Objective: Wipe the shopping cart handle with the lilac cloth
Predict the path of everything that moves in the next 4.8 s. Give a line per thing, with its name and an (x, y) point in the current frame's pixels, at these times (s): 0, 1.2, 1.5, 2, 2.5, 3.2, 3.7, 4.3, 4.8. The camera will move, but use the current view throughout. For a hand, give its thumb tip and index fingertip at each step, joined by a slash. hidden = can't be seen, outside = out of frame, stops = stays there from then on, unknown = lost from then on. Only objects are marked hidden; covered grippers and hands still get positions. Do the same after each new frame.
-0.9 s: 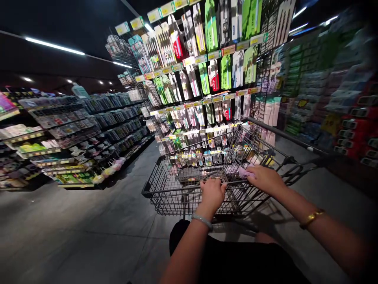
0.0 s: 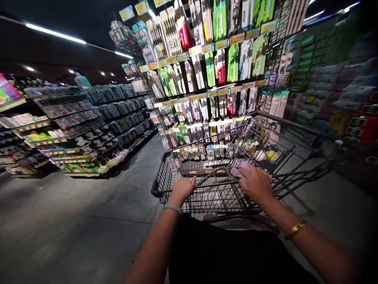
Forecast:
black wire shopping cart: (226, 170) (243, 164) (247, 165) (249, 167) (247, 166) (250, 166) (249, 168) (244, 168) (244, 167)
lilac cloth: (239, 170) (233, 176) (220, 181) (215, 186) (208, 191) (213, 186) (217, 184) (221, 183) (220, 182)
left hand: (195, 177)/(191, 190) (216, 179)/(210, 187) (203, 186)/(201, 194) (204, 189)/(206, 193) (198, 196)/(203, 197) (196, 192)/(199, 198) (209, 191)/(208, 193) (206, 191)/(202, 197) (204, 191)/(199, 197)
right hand: (236, 178)/(233, 172) (233, 181)/(231, 177) (223, 187)/(221, 185) (216, 198)/(212, 196) (208, 202)/(202, 198) (213, 196)/(208, 193) (220, 193)/(210, 183) (221, 190)/(214, 187) (218, 191)/(212, 186)

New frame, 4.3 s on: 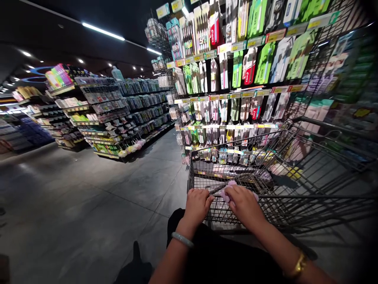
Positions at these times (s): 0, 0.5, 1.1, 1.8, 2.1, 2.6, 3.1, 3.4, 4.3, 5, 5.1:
black wire shopping cart: (260, 180) (261, 179) (257, 174) (255, 171) (249, 174) (247, 174) (241, 176) (238, 179) (228, 177) stops
lilac cloth: (230, 190) (230, 189) (224, 186) (235, 184) (231, 183) (240, 183) (257, 186) (263, 189) (256, 189) (265, 194) (263, 191)
left hand: (214, 195)/(208, 200) (211, 194)/(205, 198) (205, 188)/(202, 195) (215, 186)/(212, 192) (210, 184)/(206, 190) (222, 184)/(221, 176) (215, 182)/(211, 191) (211, 183)/(208, 191) (225, 186)/(219, 192) (235, 191)/(231, 196) (236, 191)/(235, 193)
right hand: (229, 197)/(222, 193) (226, 198)/(221, 190) (224, 195)/(218, 188) (238, 194)/(231, 186) (230, 191)/(224, 182) (231, 191)/(226, 181) (250, 196)/(244, 187) (263, 200)/(256, 189) (259, 202)/(251, 196) (263, 203)/(256, 195) (259, 202)/(254, 194)

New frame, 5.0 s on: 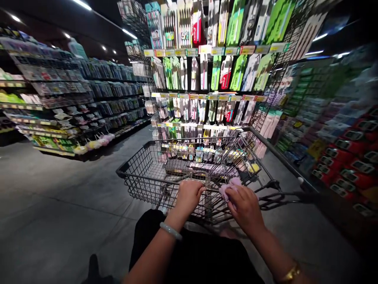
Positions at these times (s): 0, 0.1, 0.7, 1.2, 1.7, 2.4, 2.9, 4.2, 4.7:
lilac cloth: (230, 188) (229, 186) (225, 186) (227, 194) (221, 199) (212, 202) (218, 189) (244, 171) (233, 188)
left hand: (206, 187)/(202, 192) (207, 187)/(206, 189) (211, 189)/(210, 192) (208, 187)/(205, 190) (206, 187)/(204, 190) (206, 188)/(204, 191) (206, 188)/(204, 191) (238, 190)/(230, 196) (233, 196)/(225, 200)
right hand: (228, 196)/(223, 189) (226, 196)/(222, 189) (220, 197)/(216, 190) (223, 206)/(218, 205) (214, 210)/(210, 209) (206, 213)/(202, 213) (219, 200)/(211, 197) (241, 172)/(239, 171) (235, 185)/(232, 185)

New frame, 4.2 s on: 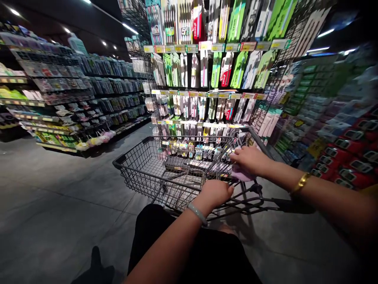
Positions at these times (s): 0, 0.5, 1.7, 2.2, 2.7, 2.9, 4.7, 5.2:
black wire shopping cart: (198, 174) (198, 174) (198, 176) (197, 176) (197, 176) (196, 177) (203, 179) (206, 176)
lilac cloth: (240, 169) (229, 185) (222, 179) (228, 186) (240, 183) (244, 182) hidden (240, 208)
left hand: (234, 187)/(226, 192) (229, 192)/(221, 196) (221, 195)/(216, 198) (221, 195)/(216, 198) (220, 194)/(215, 198) (220, 194)/(214, 198) (209, 196)/(202, 205) (205, 194)/(198, 202)
right hand: (237, 169)/(236, 168) (230, 182)/(228, 182) (224, 178)/(224, 178) (233, 186)/(229, 186) unknown

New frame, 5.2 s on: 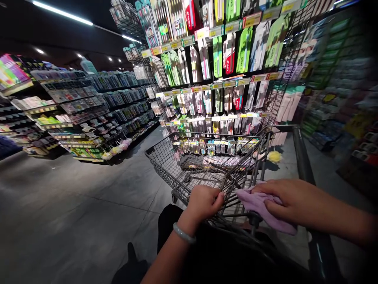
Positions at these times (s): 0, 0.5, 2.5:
black wire shopping cart: (220, 175) (221, 176) (217, 188)
lilac cloth: (263, 208) (262, 188) hidden
left hand: (222, 194)/(215, 203) (229, 201)/(227, 205) outside
right hand: (268, 202)/(253, 197) (269, 190)/(252, 184) unknown

